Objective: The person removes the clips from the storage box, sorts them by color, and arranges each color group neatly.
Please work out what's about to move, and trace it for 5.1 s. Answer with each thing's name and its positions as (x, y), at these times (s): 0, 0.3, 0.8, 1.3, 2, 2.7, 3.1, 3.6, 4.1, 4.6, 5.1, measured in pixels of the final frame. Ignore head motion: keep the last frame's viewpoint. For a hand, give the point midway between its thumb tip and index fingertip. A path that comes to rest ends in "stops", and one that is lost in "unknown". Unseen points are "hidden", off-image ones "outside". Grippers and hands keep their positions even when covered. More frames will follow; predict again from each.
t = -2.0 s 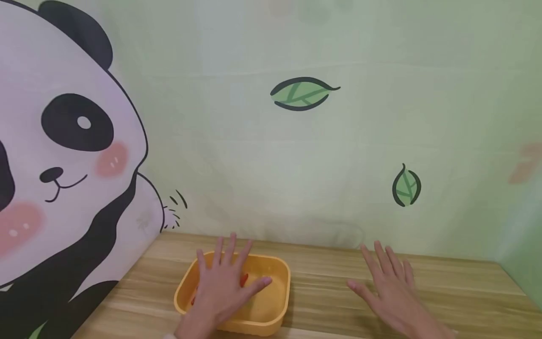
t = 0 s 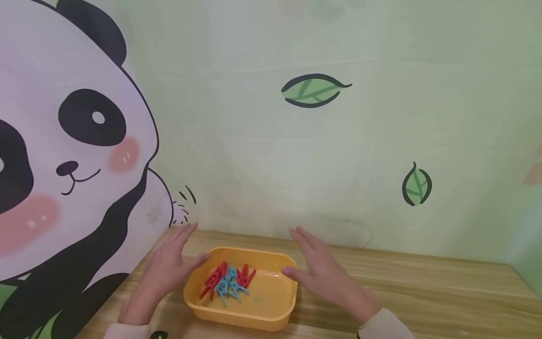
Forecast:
red clothespin: (249, 279) (249, 279) (249, 279) (249, 279) (249, 279) (248, 280) (250, 279) (251, 276) (257, 268) (275, 258) (304, 254)
left hand: (206, 232) (202, 240) (203, 250) stops
right hand: (282, 242) (275, 243) (260, 251) (252, 257) (245, 268) (245, 271) (246, 276) (246, 276) (250, 266) (269, 255) (295, 248)

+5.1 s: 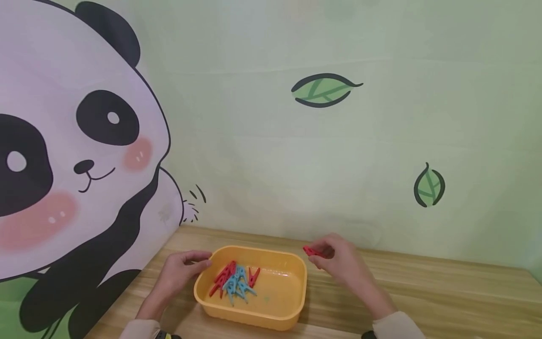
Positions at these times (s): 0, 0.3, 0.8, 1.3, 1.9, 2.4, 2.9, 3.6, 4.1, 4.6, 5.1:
red clothespin: (313, 254) (326, 256) (337, 262) (339, 273) (343, 286) stops
right hand: (304, 248) (317, 249) (329, 254) (331, 263) (334, 274) (333, 278) (335, 278) (333, 277) (329, 265) (307, 249) (281, 249)

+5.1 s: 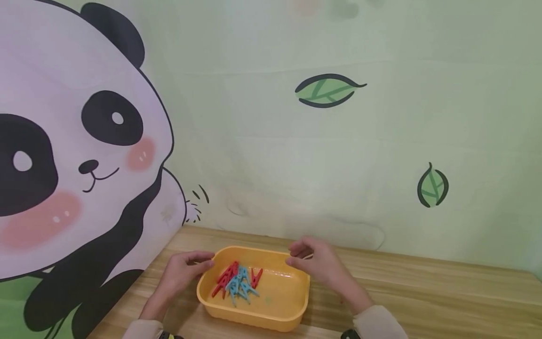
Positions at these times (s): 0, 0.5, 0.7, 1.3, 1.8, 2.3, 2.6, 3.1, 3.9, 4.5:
red clothespin: (256, 278) (256, 278) (256, 278) (256, 278) (257, 281) (256, 281) (259, 275) (283, 259) (337, 258) (360, 269)
right hand: (284, 249) (267, 256) (263, 258) (253, 268) (254, 272) (254, 275) (256, 268) (274, 252) (326, 248) (348, 258)

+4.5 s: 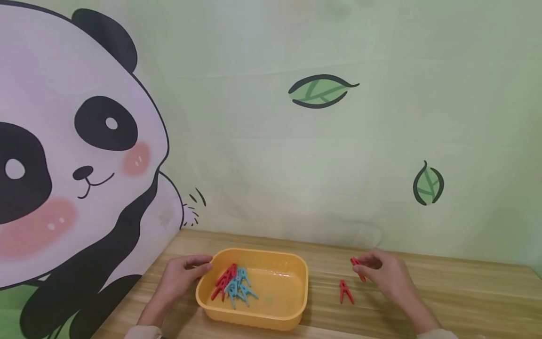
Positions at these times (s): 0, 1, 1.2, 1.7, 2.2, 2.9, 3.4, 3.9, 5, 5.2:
red clothespin: (358, 268) (370, 294) stops
right hand: (346, 257) (356, 279) (356, 279) (355, 278) (355, 276) (335, 257) (300, 251) (270, 258) (231, 251) (229, 252)

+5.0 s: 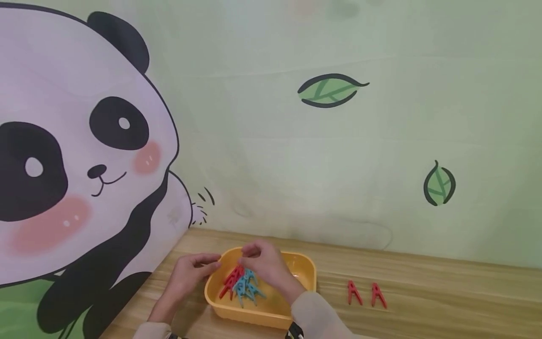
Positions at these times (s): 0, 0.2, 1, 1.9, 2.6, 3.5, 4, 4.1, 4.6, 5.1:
red clothespin: (240, 272) (240, 272) (238, 271) (239, 270) (246, 262) (288, 259) (327, 261) (332, 261) (364, 266) (389, 283)
right hand: (239, 249) (238, 250) (240, 260) (242, 265) (249, 255) (287, 251) (322, 254) (328, 253) (358, 259) (382, 274)

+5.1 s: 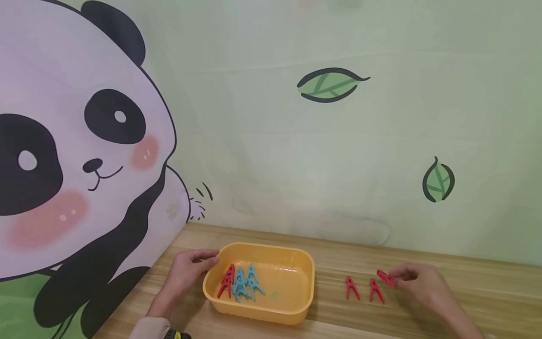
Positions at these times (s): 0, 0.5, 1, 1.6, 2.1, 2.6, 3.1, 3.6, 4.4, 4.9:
red clothespin: (386, 279) (395, 290) (397, 293) stops
right hand: (380, 269) (388, 280) (387, 286) (383, 282) (382, 281) unknown

